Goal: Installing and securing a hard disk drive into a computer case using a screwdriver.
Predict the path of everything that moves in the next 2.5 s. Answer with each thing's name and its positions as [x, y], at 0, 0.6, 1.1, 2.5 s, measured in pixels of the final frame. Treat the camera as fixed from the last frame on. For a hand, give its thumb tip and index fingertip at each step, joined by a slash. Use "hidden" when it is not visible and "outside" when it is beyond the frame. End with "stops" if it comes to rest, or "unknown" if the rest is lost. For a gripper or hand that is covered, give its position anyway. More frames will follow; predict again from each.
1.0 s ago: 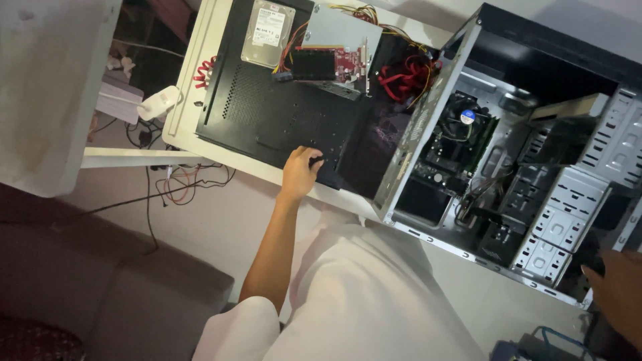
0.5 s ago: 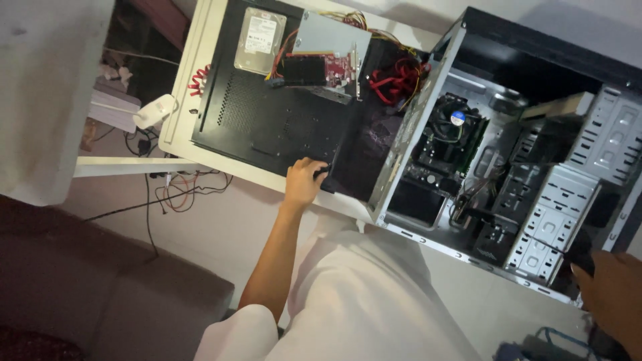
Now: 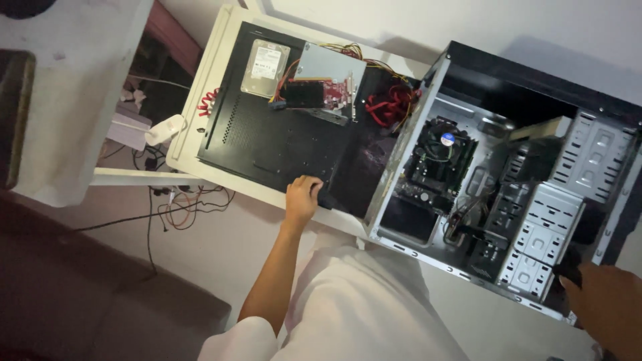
left hand: [318, 184]/[321, 184] [320, 175]/[320, 172] [323, 168]/[324, 167] [329, 157]/[328, 158]
right hand: [559, 280]/[581, 291] [557, 291]/[582, 301] [559, 293]/[584, 308] [562, 299]/[584, 305]

